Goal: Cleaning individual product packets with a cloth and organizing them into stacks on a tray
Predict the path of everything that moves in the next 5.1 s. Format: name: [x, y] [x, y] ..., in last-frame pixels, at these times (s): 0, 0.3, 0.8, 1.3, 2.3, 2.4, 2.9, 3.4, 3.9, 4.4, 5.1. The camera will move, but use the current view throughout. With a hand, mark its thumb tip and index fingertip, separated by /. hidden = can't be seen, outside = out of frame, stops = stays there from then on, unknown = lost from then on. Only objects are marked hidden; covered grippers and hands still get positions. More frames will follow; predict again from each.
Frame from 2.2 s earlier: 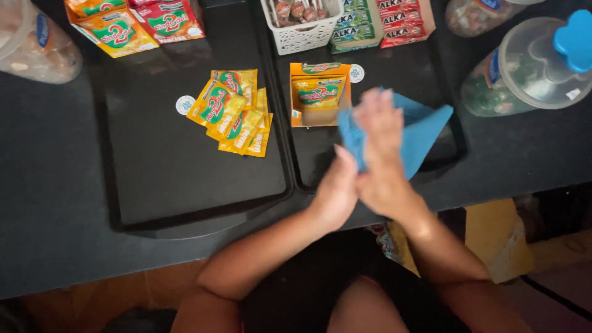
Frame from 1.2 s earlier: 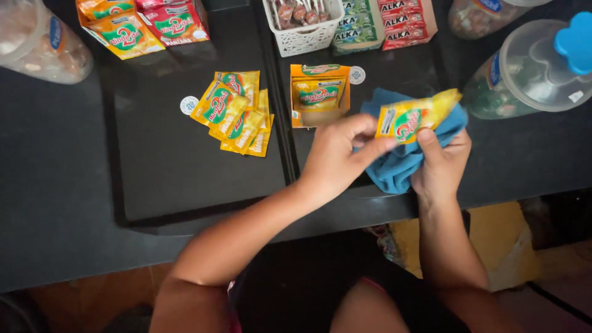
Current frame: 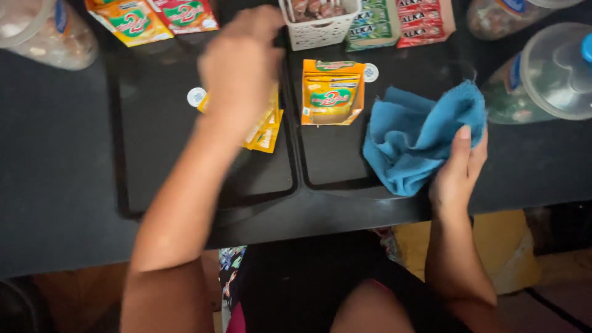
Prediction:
blue cloth: [418, 137] [426, 135] [424, 135] [420, 128] [379, 137] [383, 135] [404, 174] [392, 146] [391, 142] [430, 130] [410, 133]
yellow drink packet: [227, 102] [228, 102] [277, 117] [376, 108] [415, 125] [411, 128] [420, 134] [345, 84] [335, 88] hidden hidden
left hand: [274, 63]/[277, 22] [238, 108]/[206, 78] [263, 115]/[270, 87] [353, 134]/[364, 123] [449, 204]/[439, 122] [446, 205]/[448, 135] [400, 145]/[403, 107] [334, 88]/[326, 74] [298, 80]/[317, 59] [238, 102]/[258, 66] [237, 83]/[246, 66]
right hand: [468, 130]/[475, 102] [455, 130]/[479, 110] [450, 144]/[470, 131] [349, 224]/[343, 133] [482, 162]/[421, 115] [493, 151]/[411, 113] [417, 148]/[418, 128] [411, 135]/[429, 143] [413, 137]/[427, 143] [491, 138]/[511, 108] [444, 129]/[444, 102]

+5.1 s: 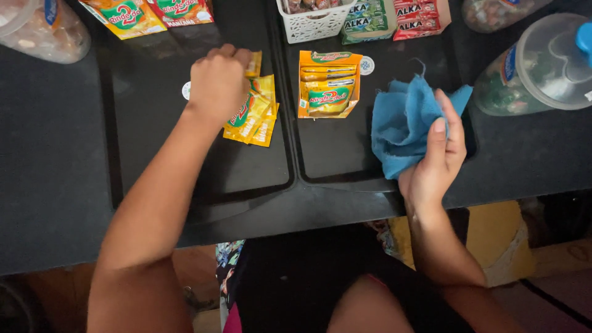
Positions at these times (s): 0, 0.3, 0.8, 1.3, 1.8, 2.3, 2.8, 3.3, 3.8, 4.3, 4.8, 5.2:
blue cloth: [409, 125] [409, 121] [429, 120] [427, 102] [432, 101] stops
yellow drink packet: [245, 67] [193, 29] [388, 95] [411, 132] [378, 129] [384, 125] [351, 44] [353, 58] [348, 65] hidden hidden hidden
left hand: [234, 78]/[243, 61] [184, 33]/[180, 15] [354, 135]/[376, 116] [394, 153]/[389, 111] [369, 134]/[366, 120] [411, 166]/[393, 113] [317, 83]/[315, 51] [315, 74]/[345, 19] [298, 84]/[350, 49] [332, 116]/[337, 121] [326, 134]/[326, 124] [333, 135]/[327, 117]
right hand: [442, 122]/[443, 95] [444, 118]/[441, 94] [356, 209]/[361, 117] [402, 129]/[414, 111] [416, 143]/[436, 114] [359, 156]/[413, 90] [378, 131]/[423, 88] [382, 131]/[416, 93] [383, 131]/[413, 94] [380, 132]/[409, 95] [390, 131]/[407, 94] [389, 132]/[404, 95]

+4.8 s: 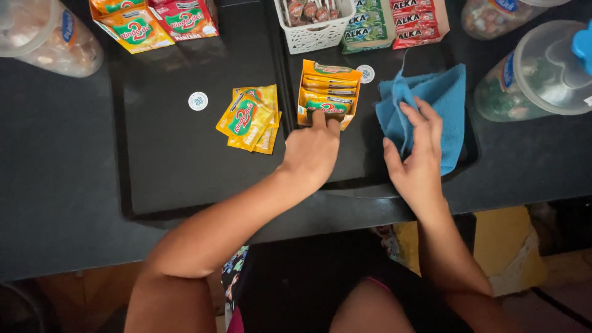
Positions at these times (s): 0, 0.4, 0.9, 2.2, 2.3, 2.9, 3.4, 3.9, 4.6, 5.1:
blue cloth: [424, 115] [424, 115] [415, 112] [425, 123] [427, 124] [406, 115] [392, 112] [397, 109] [399, 130] [424, 121]
yellow drink packet: [244, 118] [244, 118] [244, 118] [377, 138] [368, 167] [430, 134] [429, 128] [418, 149] [329, 86] hidden
left hand: [327, 142]/[327, 132] [334, 143]/[328, 124] [296, 131]/[284, 120] [364, 138]/[380, 129] [370, 142]/[385, 128] [399, 161]/[384, 125] [449, 215]/[458, 144] [416, 164]/[405, 132] [309, 84]/[314, 74] [278, 93]/[279, 66]
right hand: [389, 139]/[404, 103] [388, 140]/[402, 103] [402, 131]/[410, 106] [350, 218]/[369, 142] [358, 224]/[367, 133] [440, 131]/[450, 120] [481, 123]/[425, 108] [429, 140]/[438, 137] [432, 135]/[430, 147] [490, 144]/[492, 129]

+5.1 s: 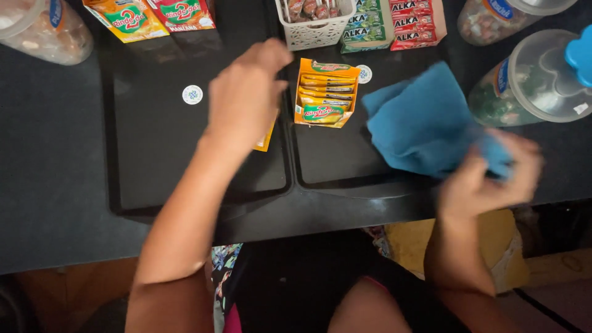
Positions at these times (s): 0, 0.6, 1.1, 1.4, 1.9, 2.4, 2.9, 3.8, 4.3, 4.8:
blue cloth: [427, 125] [413, 121] [434, 127] [426, 125] [431, 122] [394, 102] [386, 102] [398, 134] stops
orange cardboard display box: [326, 93] [326, 93] [326, 93] [326, 93] [326, 93] [326, 93] [326, 93] [326, 93] [326, 93] [343, 97]
yellow drink packet: [255, 100] [255, 99] [258, 99] [366, 147] [387, 145] [429, 133] [396, 122] [333, 72] [333, 97] hidden
left hand: [278, 91]/[281, 63] [255, 125]/[258, 82] [257, 105]/[238, 84] [366, 154]/[356, 114] [390, 149]/[396, 123] [424, 181]/[426, 155] [431, 197]/[430, 129] [324, 87]/[313, 44] [320, 89]/[341, 82] [326, 90]/[353, 74]
right hand: [489, 149]/[491, 135] [415, 140]/[432, 130] [459, 139]/[468, 146] [448, 152]/[469, 166] [370, 189]/[408, 106] [417, 139]/[422, 127] [432, 142]/[413, 118] [425, 138]/[424, 138] stops

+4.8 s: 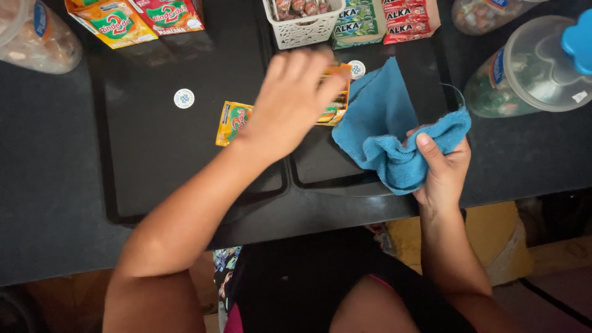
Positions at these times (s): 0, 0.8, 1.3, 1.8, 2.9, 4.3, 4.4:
blue cloth: [393, 130] [426, 136] [401, 115] [403, 109] [411, 121] [407, 141] [399, 118]
orange cardboard display box: [331, 96] [318, 88] stops
yellow drink packet: [234, 124] [234, 124] [244, 131] [243, 135] [358, 154] [431, 123] [431, 123]
left hand: [316, 89]/[342, 71] [317, 119]/[301, 11] [249, 140]/[245, 106] [247, 148]/[239, 111] [348, 144]/[373, 135] [432, 146]/[425, 93] [423, 146]/[397, 113]
right hand: [419, 135]/[420, 136] [511, 149]/[569, 160] [372, 125]/[364, 106] [352, 152]/[374, 128] [358, 205]/[369, 120] [436, 127]/[432, 104] [441, 128]/[436, 104]

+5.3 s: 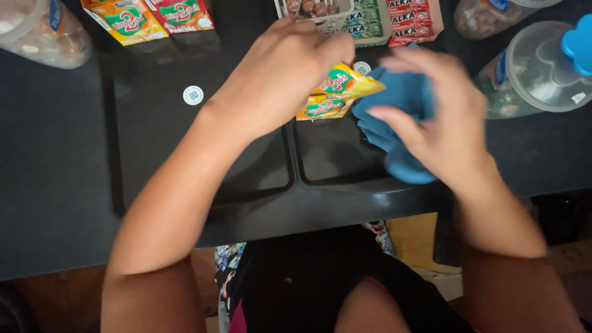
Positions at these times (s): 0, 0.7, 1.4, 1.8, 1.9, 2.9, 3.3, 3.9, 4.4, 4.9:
orange cardboard display box: [325, 100] [325, 100] [325, 100] [325, 100] [325, 100] [324, 84] [327, 84] [236, 34] [234, 15] [232, 0]
yellow drink packet: [344, 83] [321, 72] [328, 88] [333, 84] [334, 84] hidden hidden hidden hidden hidden
left hand: [305, 77]/[327, 63] [301, 80]/[300, 64] [310, 80]/[314, 76] [302, 86]/[309, 92] [309, 80]/[320, 84] [304, 119]/[294, 41] [311, 115]/[305, 64] [234, 75]/[210, 18] [222, 52]/[218, 43] [254, 53]/[253, 20]
right hand: [369, 111]/[400, 53] [346, 76]/[353, 60] [358, 88]/[351, 81] [346, 80]/[348, 79] [344, 84]/[348, 83] [358, 114]/[359, 57] [341, 108]/[347, 61] [343, 116]/[334, 73] [338, 125]/[331, 108] [340, 128]/[333, 116]

